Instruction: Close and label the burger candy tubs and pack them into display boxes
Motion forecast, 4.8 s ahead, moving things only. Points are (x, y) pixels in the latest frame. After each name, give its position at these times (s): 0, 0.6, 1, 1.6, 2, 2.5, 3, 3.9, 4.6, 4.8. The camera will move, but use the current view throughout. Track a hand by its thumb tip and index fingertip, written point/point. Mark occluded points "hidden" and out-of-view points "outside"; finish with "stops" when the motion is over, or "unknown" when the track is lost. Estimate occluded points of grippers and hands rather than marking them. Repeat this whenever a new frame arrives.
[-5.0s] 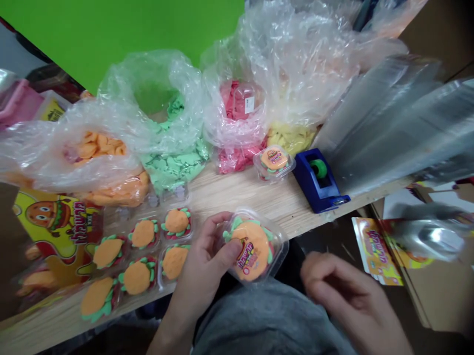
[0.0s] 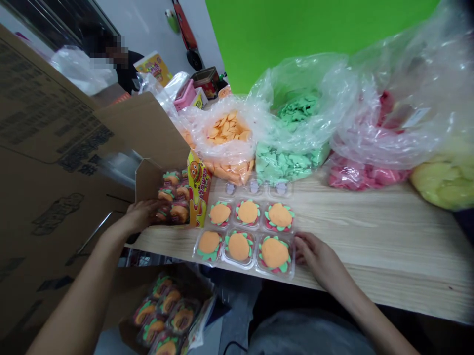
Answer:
clear burger candy tub: (275, 254) (346, 277) (360, 278) (405, 260) (403, 261) (398, 283) (398, 283) (396, 281) (426, 301) (432, 305)
clear burger candy tub: (279, 216) (342, 229) (353, 231) (296, 221) stops
left hand: (170, 208)/(166, 204) (299, 214)/(293, 201) (338, 194)/(336, 188) (301, 192)/(294, 180) (393, 234)/(400, 227) (414, 332)/(401, 252) (403, 311)/(402, 263) (391, 301)/(407, 261) (452, 345)/(447, 273) (447, 343)/outside
right hand: (294, 238)/(289, 239) (360, 256)/(365, 267) (382, 261)/(363, 244) (431, 243)/(427, 236) (433, 258)/(440, 264) (424, 260)/(428, 264) (451, 297)/(432, 285) (447, 289)/(421, 273) outside outside

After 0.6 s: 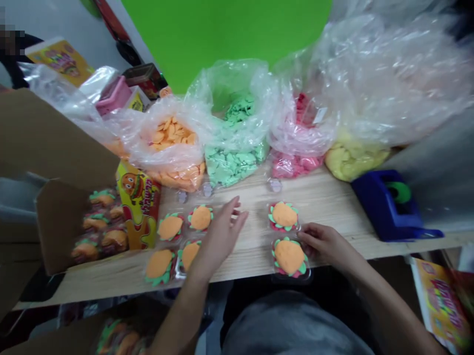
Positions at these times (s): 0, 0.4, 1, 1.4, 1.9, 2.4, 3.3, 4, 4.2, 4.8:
clear burger candy tub: (290, 256) (304, 253) (331, 227) (331, 228) (330, 245) (331, 246) (330, 244) (344, 254) (348, 255) (357, 274)
clear burger candy tub: (284, 215) (291, 215) (247, 217) stops
left hand: (245, 211)/(241, 199) (277, 185)/(276, 180) (247, 189)/(241, 179) (316, 211)/(320, 203) (337, 283)/(321, 224) (330, 269)/(323, 232) (322, 265)/(325, 229) (350, 286)/(335, 235) (347, 286)/(351, 238) (330, 273)/(313, 226)
right hand: (297, 235)/(301, 243) (312, 234)/(300, 224) (339, 211)/(337, 206) (342, 221)/(345, 225) (337, 225)/(339, 228) (351, 248)/(342, 243) (349, 243)/(336, 235) (379, 266)/(372, 249) (377, 266)/(373, 253) (385, 287)/(364, 270)

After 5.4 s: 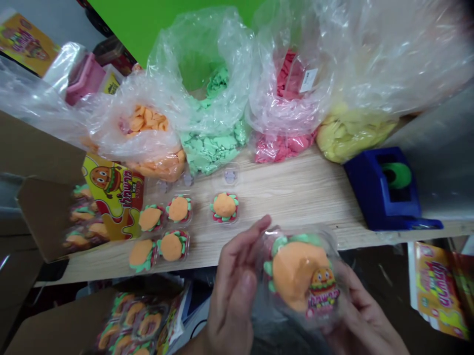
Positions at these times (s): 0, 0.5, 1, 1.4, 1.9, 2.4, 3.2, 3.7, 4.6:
clear burger candy tub: (302, 277) (305, 257) (304, 257) (298, 259) (288, 277) (279, 299) (277, 311) (273, 295) (276, 304)
left hand: (248, 270)/(263, 237) (255, 267)/(265, 246) (259, 244)/(268, 244) (253, 238)/(253, 232) (260, 253)/(262, 253) (262, 282)/(266, 288) (266, 296)/(273, 304) (261, 274)/(271, 279) (262, 279)/(267, 287)
right hand: (336, 293)/(322, 265) (339, 297)/(329, 261) (328, 292)/(329, 266) (320, 294)/(328, 281) (318, 280)/(309, 264) (296, 298)/(291, 285) (291, 312)/(282, 311) (295, 313)/(296, 313) (298, 305)/(290, 298)

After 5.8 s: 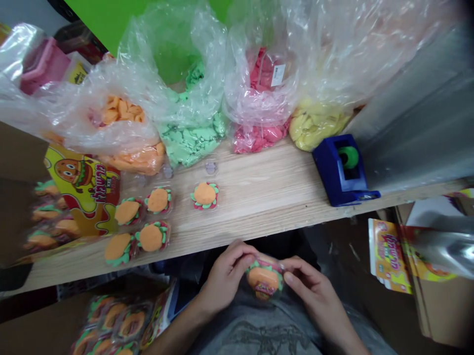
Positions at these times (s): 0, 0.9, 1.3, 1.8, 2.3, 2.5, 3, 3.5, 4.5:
clear burger candy tub: (264, 278) (269, 284) (286, 268) (289, 285) (274, 278) (275, 227) (275, 223) (277, 205) (259, 167)
left hand: (253, 258)/(260, 260) (255, 260)/(258, 271) (265, 254)/(272, 256) (268, 263)/(283, 265) (265, 282)/(274, 250) (263, 219)/(261, 203) (260, 206)/(260, 196) (274, 195)/(277, 190) (200, 157)/(205, 153)
right hand: (284, 272)/(278, 270) (282, 268)/(280, 277) (320, 262)/(311, 262) (357, 185)/(355, 189) (361, 208)/(357, 212) (349, 235)/(345, 248) (287, 256)/(282, 267) (288, 224)/(289, 234) (226, 206)/(227, 197)

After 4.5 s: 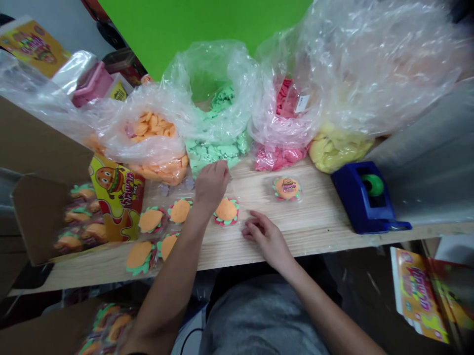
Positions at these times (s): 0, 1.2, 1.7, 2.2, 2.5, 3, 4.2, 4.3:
clear burger candy tub: (226, 210) (245, 243) (249, 258) (250, 243) (260, 244) (258, 244) (279, 257) (274, 258)
left hand: (226, 173)/(230, 169) (252, 267)/(229, 232) (254, 278)/(235, 246) (247, 258)/(241, 236) (242, 261)/(254, 247) unknown
right hand: (250, 223)/(249, 213) (274, 249)/(264, 225) (293, 254)/(282, 237) (293, 256)/(279, 233) (299, 252)/(294, 246) (296, 258)/(296, 229) (311, 262)/(304, 232) (303, 266)/(299, 234)

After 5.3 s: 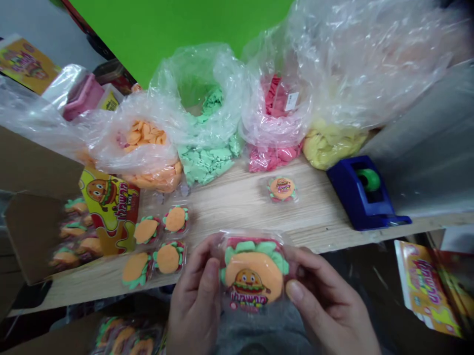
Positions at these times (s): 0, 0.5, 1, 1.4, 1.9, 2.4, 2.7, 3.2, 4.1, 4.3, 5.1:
clear burger candy tub: (253, 275) (261, 275) (263, 268) (259, 261) (264, 263) (265, 265) (269, 278) (282, 297) (265, 322) (265, 325) (279, 311)
right hand: (287, 285)/(288, 259) (298, 293)/(294, 252) (294, 286)/(296, 258) (294, 269)/(289, 255) (301, 265)/(301, 247) (295, 274)/(291, 262) (298, 287)/(296, 283) (312, 299)/(307, 292) (283, 317)/(275, 314) (281, 319)/(275, 324) (304, 290)/(297, 284)

